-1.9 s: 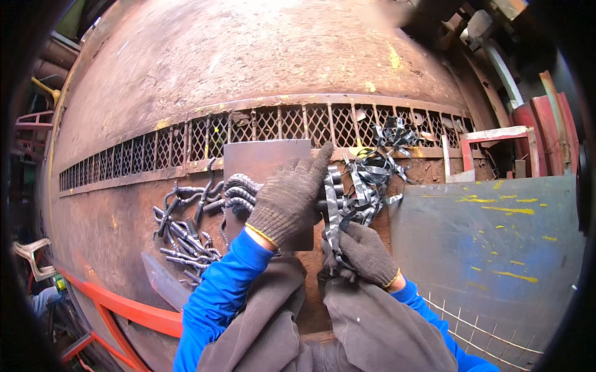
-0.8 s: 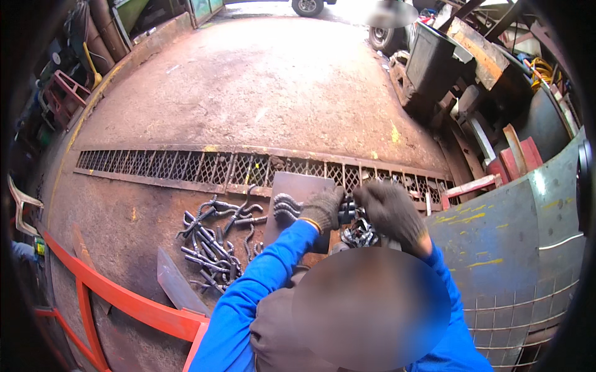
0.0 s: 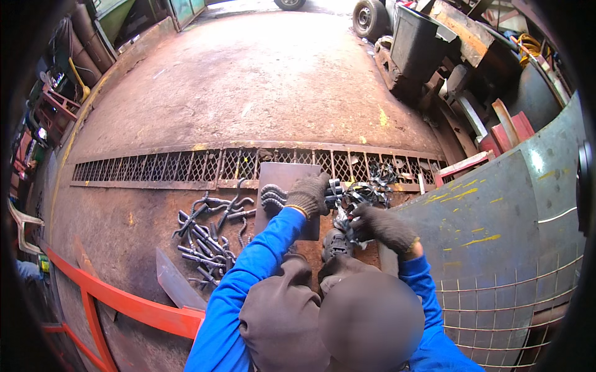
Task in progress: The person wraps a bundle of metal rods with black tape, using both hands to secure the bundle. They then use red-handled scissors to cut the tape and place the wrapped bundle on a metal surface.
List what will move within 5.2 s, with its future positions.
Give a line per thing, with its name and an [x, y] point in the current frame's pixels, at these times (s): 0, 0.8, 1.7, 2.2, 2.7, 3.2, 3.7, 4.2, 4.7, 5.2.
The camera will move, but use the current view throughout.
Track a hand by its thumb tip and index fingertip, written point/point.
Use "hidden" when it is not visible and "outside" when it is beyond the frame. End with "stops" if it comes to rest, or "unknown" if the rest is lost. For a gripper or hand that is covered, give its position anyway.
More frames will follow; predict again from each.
long strip of black tape: [346, 221] [345, 223] [345, 225] [340, 228] [334, 202] [328, 194] [331, 207] [327, 217] stops
right hand: [357, 216]/[350, 217] [350, 250]/[352, 240] [354, 252]/[360, 260] [349, 266]/[352, 265] [334, 211]/[330, 210] [327, 181]/[326, 180] [334, 218]/[335, 226] [334, 192]/[329, 194] [329, 184]/[322, 183] [327, 180]/[321, 185]

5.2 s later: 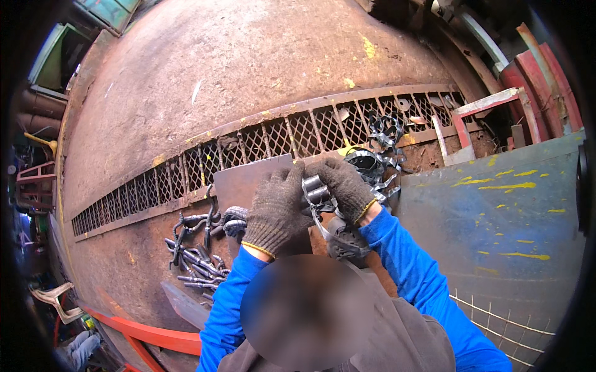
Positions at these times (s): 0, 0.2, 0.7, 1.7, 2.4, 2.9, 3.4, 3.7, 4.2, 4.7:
bundle of bent metal rods: [279, 206] [278, 206] [279, 208] [280, 205] [278, 210] [278, 207] [284, 211] [287, 217] [287, 215] [285, 211]
long strip of black tape: [318, 219] [318, 221] [319, 224] [318, 235] [310, 240] [317, 240] [337, 240] [341, 238] [339, 230] [351, 232]
left hand: [306, 208]/[300, 164] [306, 207]/[300, 165] [306, 207]/[300, 169] [303, 203]/[298, 174] [296, 197]/[294, 175] [303, 197]/[298, 174] [312, 197]/[307, 171] [314, 198]/[307, 179] [316, 203]/[304, 173] [310, 200]/[300, 169]
right hand: [313, 166]/[308, 171] [314, 166]/[308, 169] [311, 166]/[304, 166] [318, 208]/[316, 160] [306, 234]/[316, 168] [313, 223]/[318, 168] [316, 230]/[323, 161] [315, 229]/[309, 174] [314, 222]/[311, 174] [336, 215]/[333, 200]

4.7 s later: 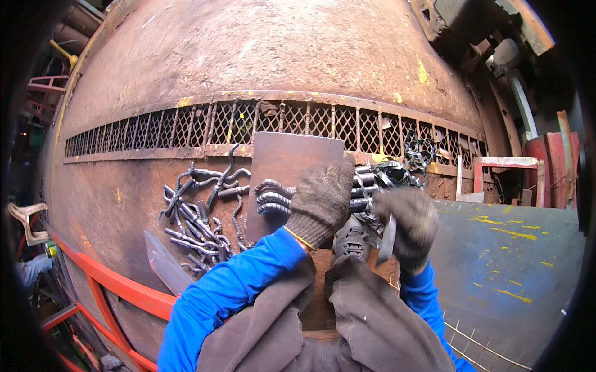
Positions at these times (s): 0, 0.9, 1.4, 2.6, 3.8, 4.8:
bundle of bent metal rods: [317, 194] [322, 183] [317, 184] [324, 181] [328, 181] [319, 173]
long strip of black tape: [386, 232] [395, 229] [392, 236] [371, 174] [425, 201] [377, 272]
left hand: [343, 191]/[347, 159] [352, 189]/[350, 165] [347, 192]/[354, 156] [364, 193]/[354, 160] [367, 200]/[350, 161] [360, 197]/[347, 155]
right hand: [377, 213]/[380, 198] [383, 214]/[386, 206] [418, 261]/[407, 249] [363, 151]/[367, 145] [452, 184]/[456, 164] [366, 315]/[372, 300]

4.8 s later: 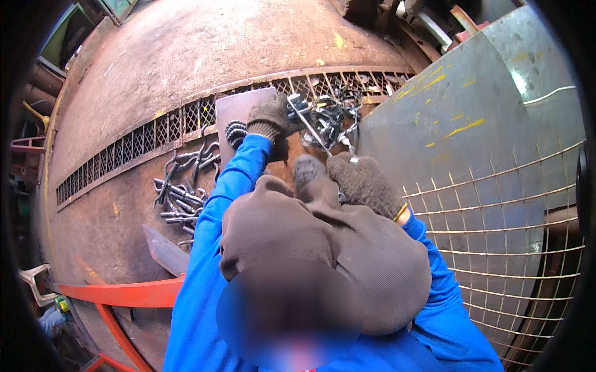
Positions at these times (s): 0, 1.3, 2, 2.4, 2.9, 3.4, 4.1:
bundle of bent metal rods: [267, 119] [276, 129] [272, 128] [273, 126] [269, 121] stops
long strip of black tape: [317, 138] [305, 106] [297, 81] [311, 113] [310, 131] [315, 139] [328, 157]
right hand: [331, 184]/[328, 168] [299, 106]/[311, 110] [288, 93]/[304, 96] [318, 138]/[311, 125] [313, 171]/[313, 160] [317, 183]/[315, 171] [328, 204]/[327, 193]

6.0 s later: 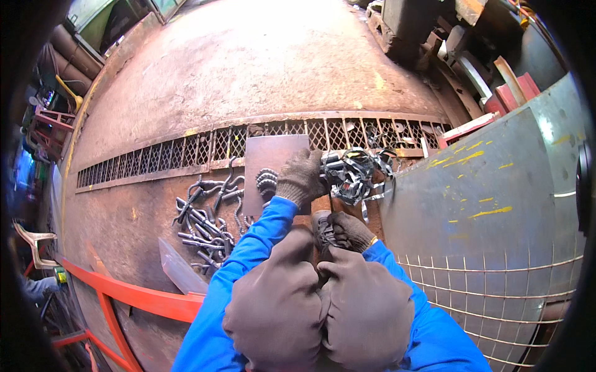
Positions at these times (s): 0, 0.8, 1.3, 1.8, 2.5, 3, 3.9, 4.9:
bundle of bent metal rods: [298, 177] [294, 180] [300, 177] [301, 175] [305, 174] [279, 168] [277, 170] [277, 161]
long strip of black tape: [330, 206] [314, 144] [360, 155] [415, 160] [340, 157] [313, 143] [313, 151] [326, 199]
left hand: [323, 181]/[316, 157] [335, 191]/[310, 142] [337, 188]/[330, 150] [336, 184]/[325, 150] [333, 180]/[325, 160] [298, 166]/[296, 152] [310, 174]/[298, 151] [307, 166]/[294, 141]
right hand: [331, 214]/[326, 221] [315, 135]/[318, 129] [371, 139]/[367, 148] [412, 164]/[419, 158] [339, 150]/[336, 146] [334, 109]/[332, 130] [310, 145]/[308, 134] [339, 247]/[327, 220]

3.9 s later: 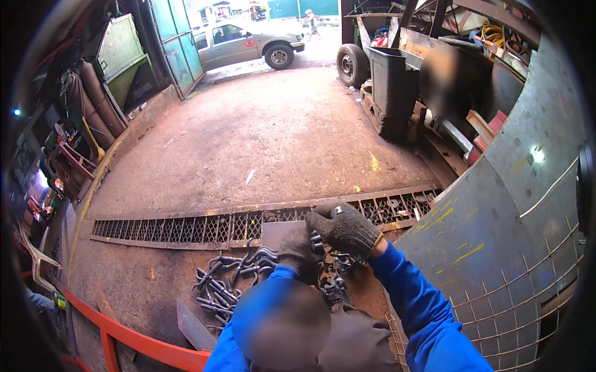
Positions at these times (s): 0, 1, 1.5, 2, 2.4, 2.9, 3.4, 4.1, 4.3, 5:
bundle of bent metal rods: [291, 249] [290, 242] [294, 243] [291, 253] [289, 254] [299, 253] [297, 258] [283, 268] [288, 266] [305, 257]
long strip of black tape: [317, 232] [328, 266] [333, 265] [320, 270] [311, 284] [307, 291] [298, 298] [309, 302] [312, 304] [313, 308]
left hand: [317, 251]/[307, 233] [315, 246]/[304, 225] [320, 238]/[313, 222] [305, 245]/[309, 223] [306, 240]/[304, 229] [307, 244]/[308, 240] [305, 251]/[301, 248] [282, 282]/[283, 254] [289, 279]/[290, 252] [324, 256]/[325, 245]
right hand: [314, 228]/[313, 220] [340, 302]/[329, 282] [343, 296]/[342, 291] [341, 319]/[336, 310] [324, 321]/[316, 317] [318, 303]/[317, 302] [312, 308]/[315, 308] [317, 307]/[322, 306] [318, 308]/[324, 308] [307, 330]/[312, 337]

